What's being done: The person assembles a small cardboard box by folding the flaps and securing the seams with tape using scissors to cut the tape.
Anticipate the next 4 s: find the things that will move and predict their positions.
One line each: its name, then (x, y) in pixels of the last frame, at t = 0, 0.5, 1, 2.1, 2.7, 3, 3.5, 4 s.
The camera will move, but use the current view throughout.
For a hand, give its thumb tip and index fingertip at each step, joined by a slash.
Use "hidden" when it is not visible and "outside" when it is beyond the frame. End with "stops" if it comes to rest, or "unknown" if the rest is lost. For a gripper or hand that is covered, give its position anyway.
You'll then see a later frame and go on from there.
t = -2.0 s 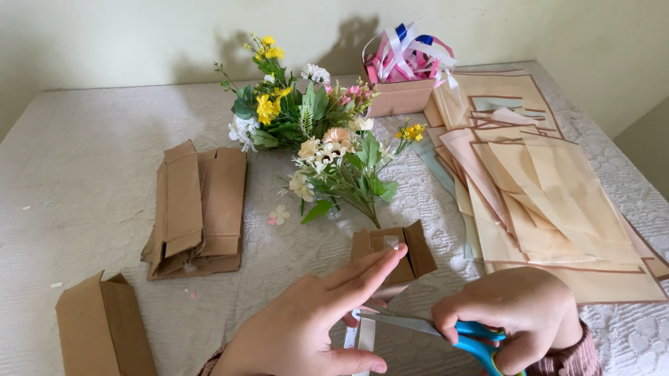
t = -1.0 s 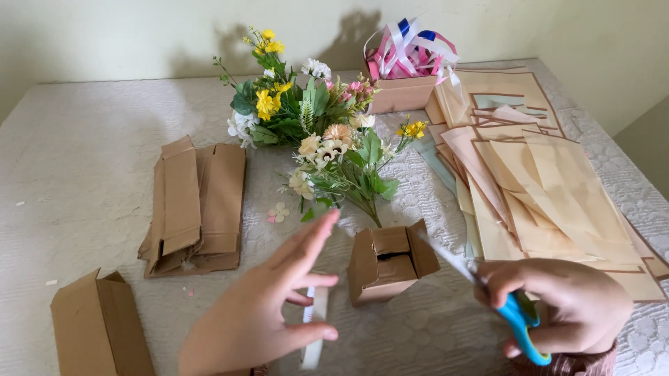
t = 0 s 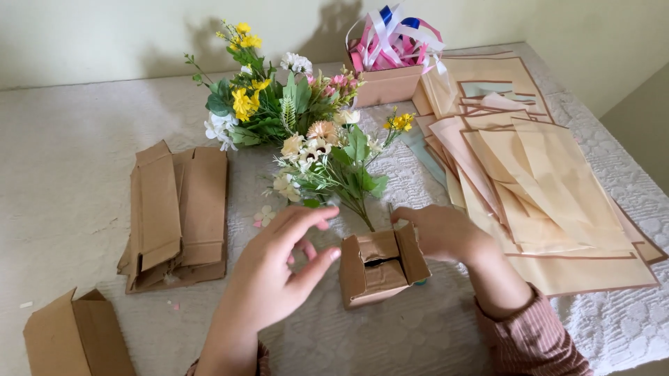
small cardboard box: (380, 267) (380, 267) (380, 267) (396, 275) (401, 276) (401, 272) (398, 265) (413, 279)
roll of clear tape: (293, 274) (303, 264) stops
left hand: (331, 253)/(337, 214) outside/(425, 337) (398, 360)/(416, 310) (407, 311)/(388, 280) (408, 310)/(388, 278) (408, 304)/(402, 288) (407, 305)/(406, 293) (416, 318)/(412, 313)
right hand: (404, 250)/(392, 226) (432, 328)/(432, 309) (488, 327)/(480, 317) (413, 275)/(418, 267) (404, 282)/(410, 256) (406, 276)/(409, 247) (413, 251)/(411, 244) (412, 258)/(410, 252)

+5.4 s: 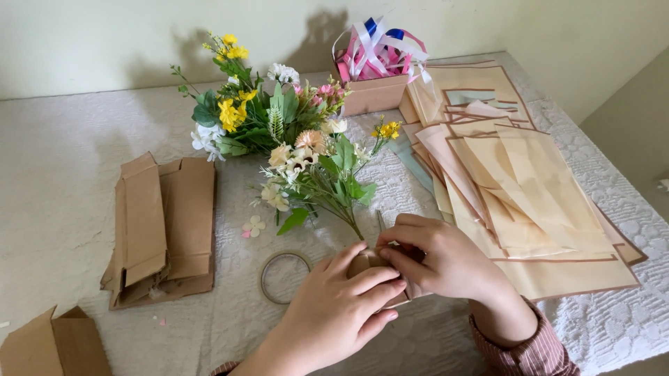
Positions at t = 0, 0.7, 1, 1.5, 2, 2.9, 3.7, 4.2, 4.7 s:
small cardboard box: (385, 274) (378, 275) (373, 278) (364, 282) stops
roll of clear tape: (286, 277) (286, 277) (286, 277) (286, 277) (286, 277) (277, 280) (295, 367) (320, 354) (322, 351)
left hand: (394, 313)/(400, 284) (382, 314)/(363, 272) (371, 318)/(359, 271) (343, 308)/(323, 285) (339, 309)/(322, 284) (254, 270)/(263, 256) (272, 366)/(281, 368) outside outside/(352, 308)
right hand: (384, 250)/(381, 254) (381, 278)/(367, 243) (382, 272)/(368, 247) (383, 270)/(374, 253) (390, 269)/(389, 248) (433, 256)/(438, 228) (405, 356)/(382, 317) (387, 346)/(385, 308) (372, 312)/(364, 306)

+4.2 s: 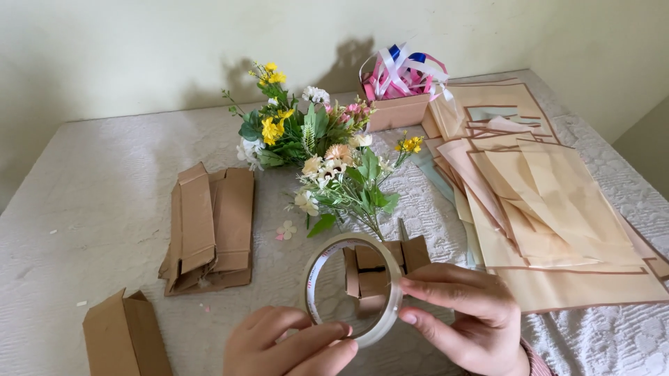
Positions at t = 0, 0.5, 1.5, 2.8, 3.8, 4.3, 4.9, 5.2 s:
roll of clear tape: (351, 291) (352, 301) (315, 296) (360, 340) (364, 343) (366, 336) (359, 334) (353, 328)
left hand: (334, 337)/(352, 343) (381, 366)/(374, 282) (339, 337)/(330, 256) (393, 334)/(355, 362) (386, 319)/(345, 338) (386, 300)/(353, 334) (379, 293)/(344, 333) (378, 288)/(334, 314)
right hand: (403, 316)/(402, 285) (391, 288)/(385, 284) (412, 270)/(408, 270) (411, 232)/(409, 234) (355, 237)/(362, 243) (355, 247)/(357, 248) (385, 274)/(364, 248) (382, 294)/(360, 251)

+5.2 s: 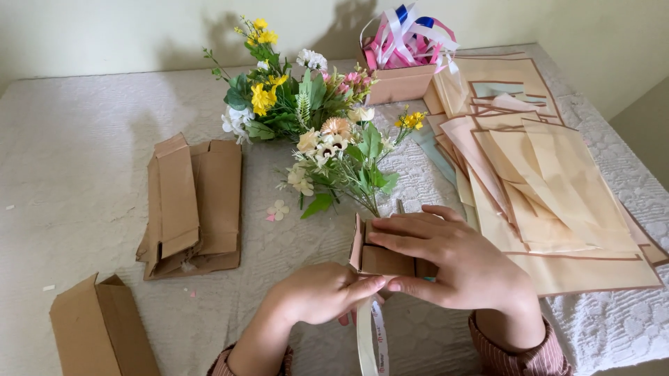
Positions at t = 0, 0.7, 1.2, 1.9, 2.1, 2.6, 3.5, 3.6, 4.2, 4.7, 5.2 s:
small cardboard box: (385, 256) (389, 248) (393, 242) (392, 234) (392, 234) (393, 233) (397, 231) (399, 242) stops
blue-handled scissors: (402, 212) (402, 212) (402, 212) (415, 260) (426, 250) (496, 242) (464, 298) (463, 294) (449, 296) (492, 335) (442, 216)
roll of clear tape: (371, 337) (375, 334) (377, 330) (367, 320) (366, 320) (361, 319) (375, 318) (379, 313) (366, 307) (337, 326) (286, 261)
left hand: (384, 278)/(336, 305) (379, 277)/(374, 309) (379, 266)/(336, 288) (375, 266)/(382, 285) (371, 269)/(383, 285) (371, 265)/(387, 286) (371, 277)/(396, 281) (372, 276)/(400, 274) (372, 279)/(374, 303) (363, 304)/(379, 311) (297, 229)/(295, 242)
right hand: (391, 287)/(367, 239) (387, 291)/(362, 236) (438, 202)/(428, 205) (396, 246)/(387, 222) (416, 241)/(404, 214) (513, 274)/(516, 263) (498, 324)/(476, 301) (498, 322)/(479, 299) (480, 317)/(462, 301) (517, 352)/(519, 348) (434, 237)/(442, 217)

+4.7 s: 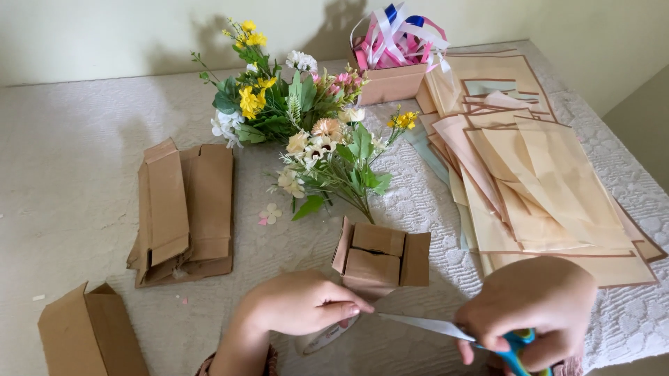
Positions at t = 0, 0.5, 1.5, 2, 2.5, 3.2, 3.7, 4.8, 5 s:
small cardboard box: (376, 259) (376, 259) (380, 258) (378, 255) (368, 245) (365, 250) (361, 246) (359, 254) (359, 252)
blue-handled scissors: (481, 338) (434, 217) (385, 200) stops
roll of clear tape: (329, 330) (279, 265) stops
left hand: (355, 308)/(372, 314) (289, 233)/(288, 246) (372, 295)/(360, 211) (377, 300)/(365, 232) (365, 296)/(362, 235) (372, 305)/(362, 249) (369, 291)/(362, 249) (364, 286)/(358, 251) (365, 286)/(359, 250)
right hand: (507, 355)/(509, 351) (427, 238)/(435, 218) (431, 228)/(400, 214) (412, 278)/(375, 232) (380, 250)/(356, 241) (380, 262)/(356, 243) (374, 279)/(364, 245) (384, 283)/(367, 265) (383, 280)/(366, 264)

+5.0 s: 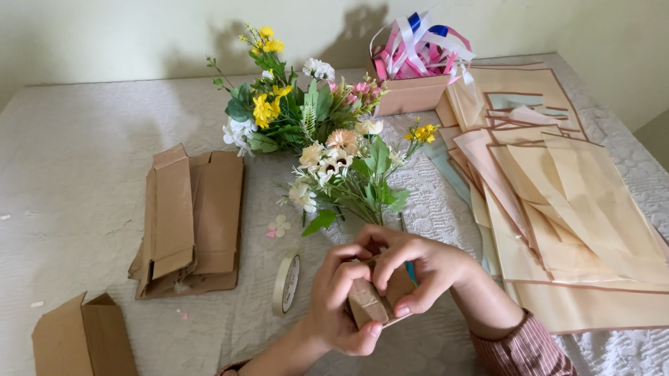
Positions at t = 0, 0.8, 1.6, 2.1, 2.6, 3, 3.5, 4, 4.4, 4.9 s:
small cardboard box: (378, 295) (379, 291) (379, 293) (379, 293) (375, 281) (377, 285) stops
left hand: (380, 323)/(373, 279) (382, 320)/(387, 290) (380, 321)/(377, 291) (382, 319)/(378, 289) (372, 308)/(374, 279) (374, 313)/(374, 281) (371, 313)/(373, 284) (373, 317)/(375, 286) stops
right hand: (400, 316)/(381, 295) (397, 312)/(385, 290) (399, 315)/(380, 278) (401, 311)/(386, 277) (395, 284)/(368, 258) (411, 279)/(369, 256) (407, 279)/(375, 254) (409, 283)/(371, 261) (409, 283)/(374, 264) (399, 281)/(382, 257)

